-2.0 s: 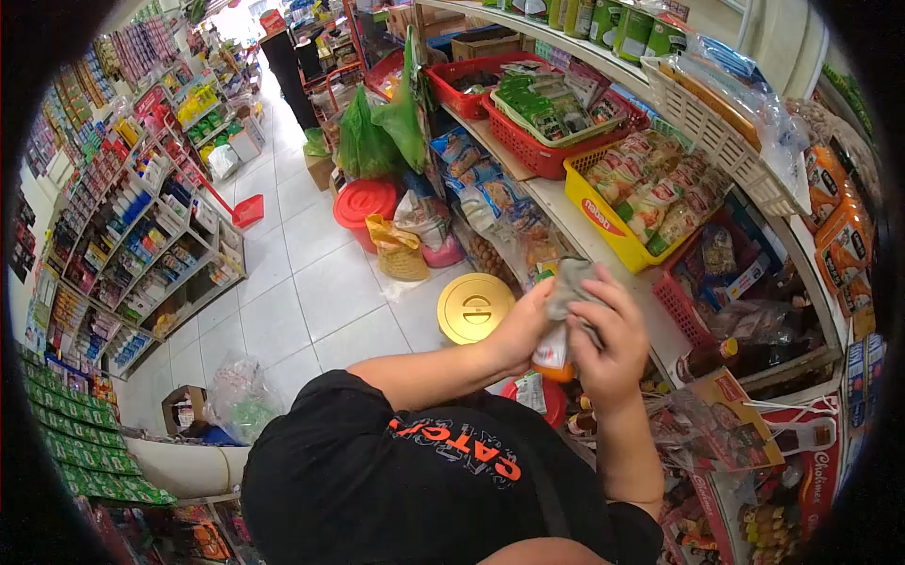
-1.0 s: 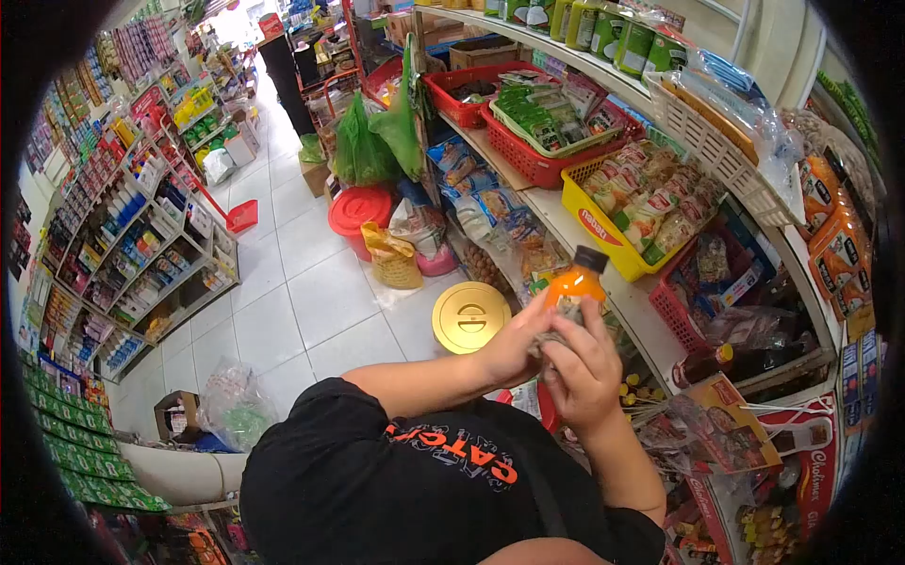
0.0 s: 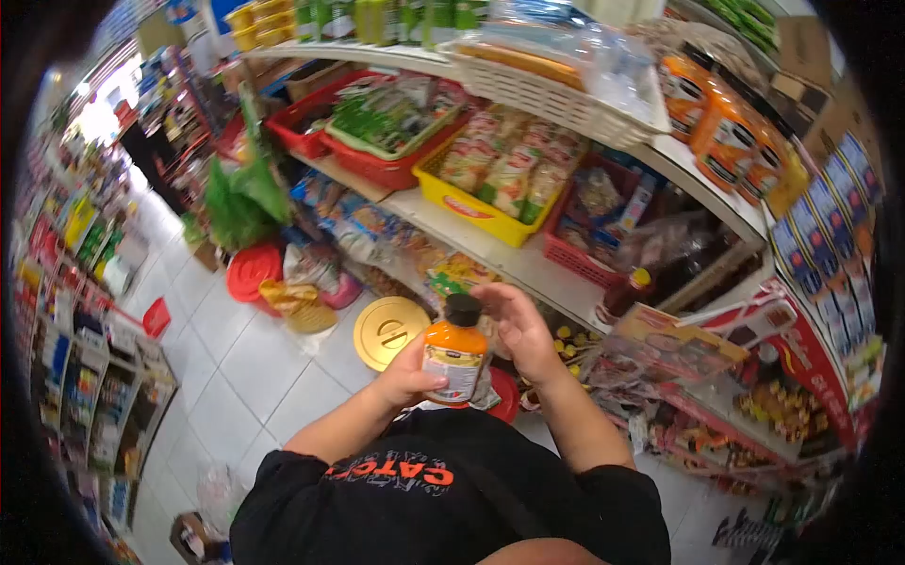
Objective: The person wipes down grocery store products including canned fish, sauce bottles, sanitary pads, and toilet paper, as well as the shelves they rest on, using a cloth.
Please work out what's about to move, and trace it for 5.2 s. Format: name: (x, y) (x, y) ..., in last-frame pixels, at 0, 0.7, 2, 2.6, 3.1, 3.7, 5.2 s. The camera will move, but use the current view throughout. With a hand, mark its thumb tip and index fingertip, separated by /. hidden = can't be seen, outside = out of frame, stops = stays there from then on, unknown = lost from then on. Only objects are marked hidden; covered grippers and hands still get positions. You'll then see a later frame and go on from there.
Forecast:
grey cleaning cloth: (488, 339) (460, 345) (416, 357) (413, 359) (404, 357) (429, 340) (396, 359)
orange sauce bottle with black cap: (454, 355) (556, 307) (679, 108) (679, 101) (673, 91) stops
orange sauce bottle with black cap: (764, 161) (764, 161) hidden hidden (765, 163) (742, 196) (392, 308)
left hand: (445, 382)/(465, 329) (474, 358)/(469, 319) (428, 352)/(425, 326) (423, 357)/(421, 329) (416, 352)/(411, 328) (427, 351)/(425, 317) (352, 315)/(393, 295)
right hand: (483, 334)/(481, 289) (543, 332)/(575, 283) (715, 73)/(716, 53) (689, 52)/(692, 29) (762, 75)/(768, 61) (759, 154)/(780, 148) (430, 364)/(411, 343)

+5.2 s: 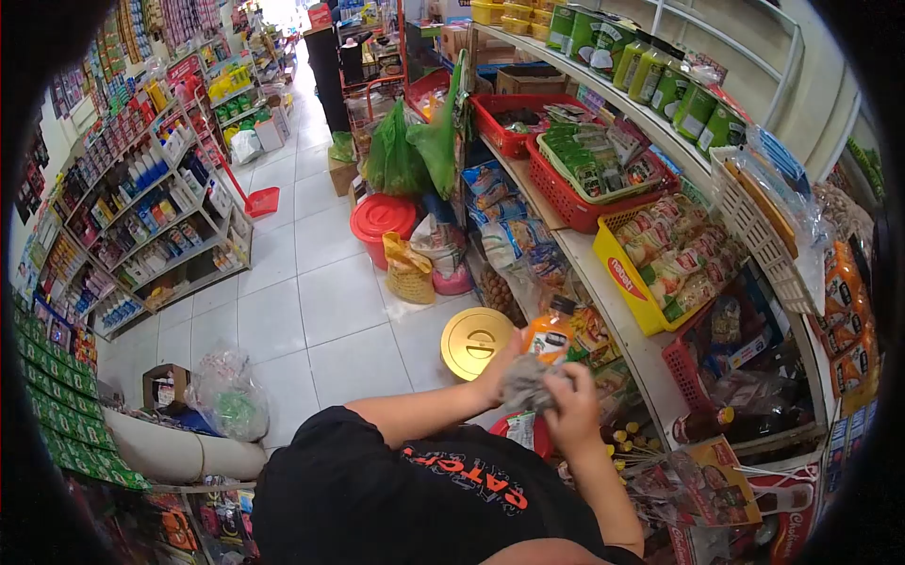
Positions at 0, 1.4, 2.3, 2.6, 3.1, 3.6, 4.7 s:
grey cleaning cloth: (527, 383) (538, 407) (582, 380) (543, 407) (597, 388) (586, 401) (575, 428)
orange sauce bottle with black cap: (547, 338) (555, 361) (560, 415) (555, 363) (557, 408) (545, 416) (579, 408)
left hand: (516, 326)/(557, 327) (548, 351)/(556, 341) (560, 369)/(591, 385) (535, 342)/(569, 360) (552, 432)/(571, 394) (537, 434)/(559, 408) (575, 420)/(593, 384)
right hand: (551, 402)/(552, 377) (562, 429)/(559, 406) (581, 403)/(592, 378) (545, 433)/(546, 408) (584, 407)/(601, 377) (576, 415)/(580, 409) (619, 398)/(605, 371)

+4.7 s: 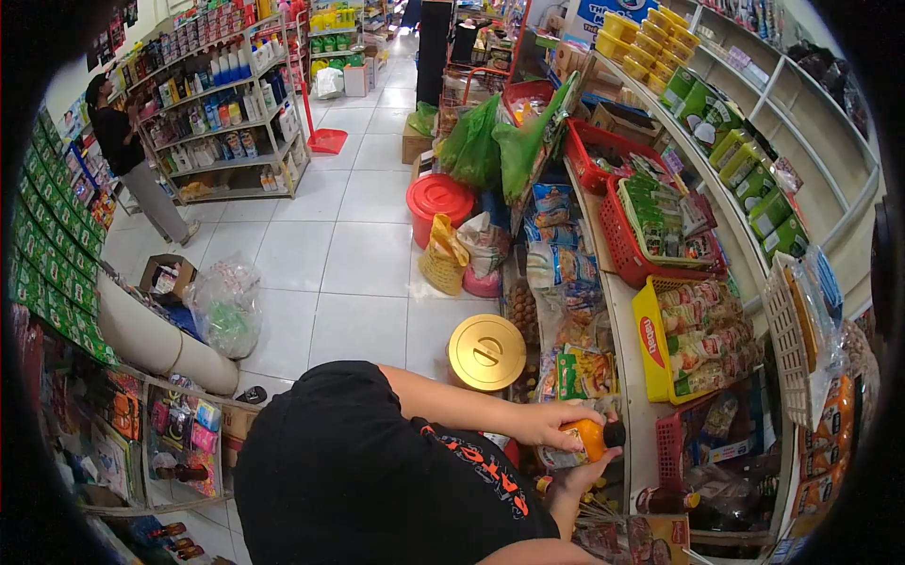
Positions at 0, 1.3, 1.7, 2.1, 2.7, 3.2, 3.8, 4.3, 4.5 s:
grey cleaning cloth: (563, 460) (560, 389) (554, 386) (553, 392) (552, 404) (559, 412) (570, 499) outside outside
orange sauce bottle with black cap: (578, 442) hidden hidden hidden (823, 470) (823, 470) (823, 470) hidden hidden
orange sauce bottle with black cap: hidden hidden hidden hidden hidden hidden (605, 493) outside outside
left hand: (574, 452)/(600, 424) (572, 386)/(580, 373) (561, 386)/(570, 374) (563, 394)/(572, 381) (561, 398)/(572, 386) (563, 416)/(576, 399) (564, 511)/(598, 483) outside outside

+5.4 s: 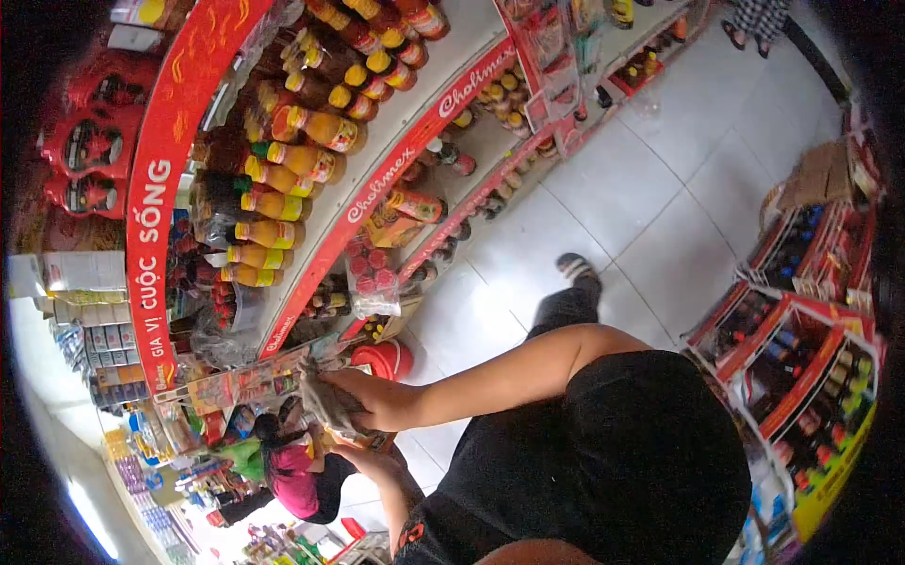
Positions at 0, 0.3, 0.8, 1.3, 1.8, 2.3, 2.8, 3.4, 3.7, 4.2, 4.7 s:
grey cleaning cloth: (331, 403) (400, 324) (403, 242) (396, 327) (420, 313) (445, 311) (439, 326) (433, 318) (462, 423) (412, 227) (226, 18)
orange sauce bottle with black cap: (344, 435) (361, 341) (398, 304) (380, 400) (495, 347) (415, 390) (532, 348) (500, 360) (424, 421) (440, 353) (243, 429)
left hand: (322, 446)/(332, 414) (361, 368)/(368, 328) (385, 330)/(367, 315) (432, 386)/(347, 396) (541, 342)/(430, 353) (461, 377)/(390, 362) (487, 367)/(502, 291) (508, 355)/(484, 342) (415, 443)/(416, 395) (411, 378)/(432, 321) (241, 448)/(230, 429)
right hand: (347, 424)/(318, 378) (414, 349)/(385, 305) (414, 291)/(386, 282) (410, 388)/(378, 373) (439, 351)/(410, 356) (438, 337)/(415, 328) (455, 355)/(389, 323) (411, 328)/(412, 331) (474, 431)/(433, 410) (391, 232)/(384, 230) (199, 36)/(202, 7)

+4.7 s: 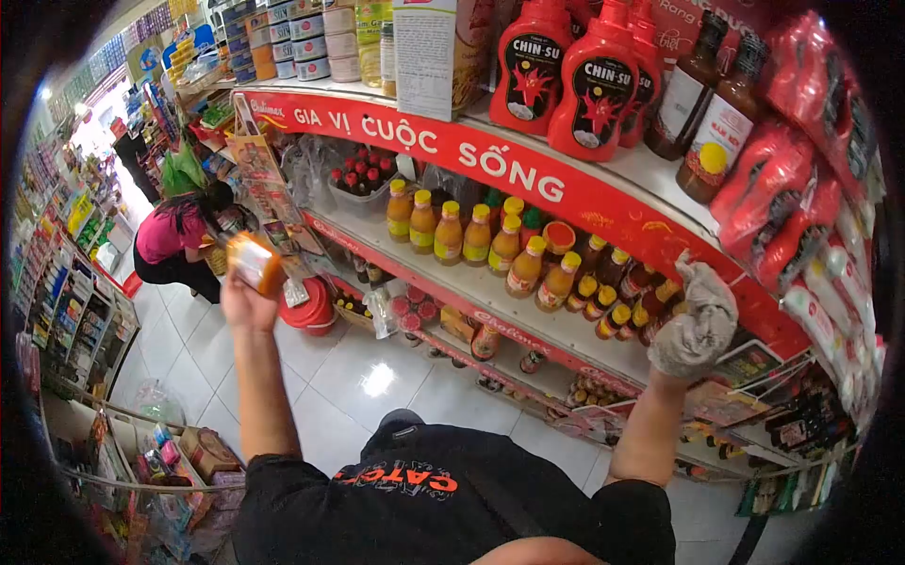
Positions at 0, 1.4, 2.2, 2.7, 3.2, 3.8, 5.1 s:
grey cleaning cloth: (696, 322) (699, 262) (690, 266) (676, 248) (668, 237) (482, 307) (527, 356)
orange sauce bottle with black cap: (252, 261) (222, 61) hidden hidden hidden hidden hidden
blue and white fish can: hidden outside outside outside (239, 28) (460, 308) (492, 388)
left hand: (230, 263)/(245, 243) (231, 63)/(215, 60) (238, 24)/(228, 16) outside (221, 37)/(191, 32) (439, 325)/(460, 252) (461, 433)/(487, 322)
right hand: (690, 301)/(710, 272) (703, 241)/(728, 233) (703, 237)/(720, 230) (676, 222)/(687, 207) (653, 220)/(690, 202) (474, 354)/(474, 306) (533, 372)/(530, 347)

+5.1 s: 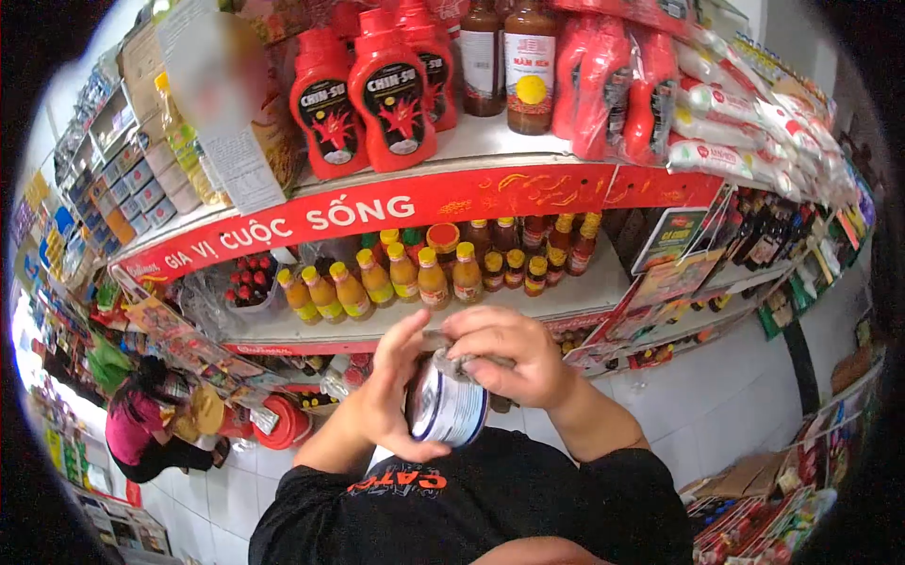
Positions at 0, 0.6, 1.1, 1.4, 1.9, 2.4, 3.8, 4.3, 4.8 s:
grey cleaning cloth: (455, 362) (519, 333) (459, 360) (476, 325) (521, 294) (532, 150) (539, 156) stops
blue and white fish can: (448, 404) (436, 348) (419, 311) (442, 377) (485, 372) (129, 238) (130, 155) stops
blue and white fish can: hidden hidden hidden hidden hidden hidden (109, 173) (104, 167) (87, 193)
left hand: (451, 454)/(391, 360) (486, 381)/(405, 304) (412, 366)/(384, 271) (442, 419)/(419, 302) (483, 416)/(469, 323) (132, 257)/(108, 246) (101, 162)/(91, 160) (106, 168)/(95, 168) (67, 206)/(71, 188)
right hand: (470, 371)/(453, 353) (491, 396)/(529, 319) (459, 420)/(451, 407) (484, 357)/(486, 325) (520, 337)/(527, 311) (545, 171)/(540, 149) (548, 178)/(548, 157) stops

